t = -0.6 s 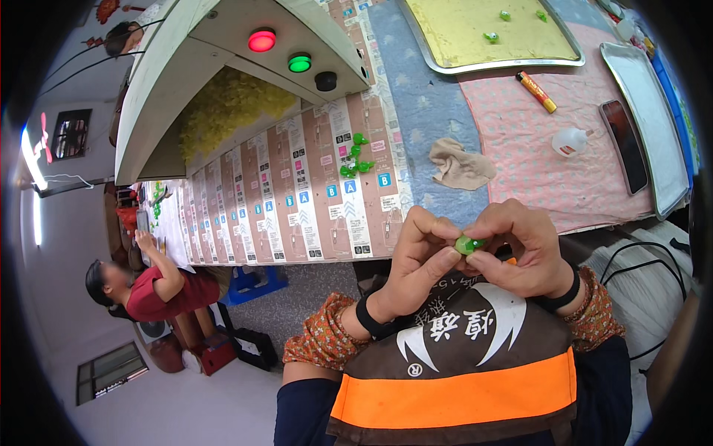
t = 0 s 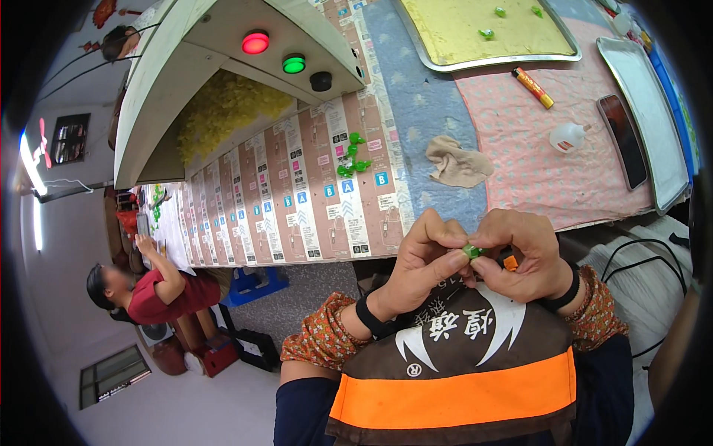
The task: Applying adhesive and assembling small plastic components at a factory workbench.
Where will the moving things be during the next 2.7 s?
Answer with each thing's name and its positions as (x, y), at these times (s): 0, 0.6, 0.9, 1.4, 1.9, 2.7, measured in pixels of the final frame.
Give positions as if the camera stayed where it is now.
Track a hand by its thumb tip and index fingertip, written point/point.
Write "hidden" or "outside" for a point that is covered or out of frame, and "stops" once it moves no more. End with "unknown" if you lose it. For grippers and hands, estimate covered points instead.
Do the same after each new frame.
small green plastic piece: (471, 252) (475, 249) (474, 240) (465, 221) (459, 218) (456, 212)
left hand: (460, 254)/(452, 242) (464, 253)/(456, 243) (463, 246)/(457, 232) (449, 221)/(458, 208) (440, 214)/(457, 210) (449, 225)/(445, 203)
right hand: (481, 259)/(477, 245) (485, 257)/(484, 244) (482, 251)/(480, 237) (478, 231)/(475, 219) (478, 222)/(474, 216) (475, 213)/(471, 205)

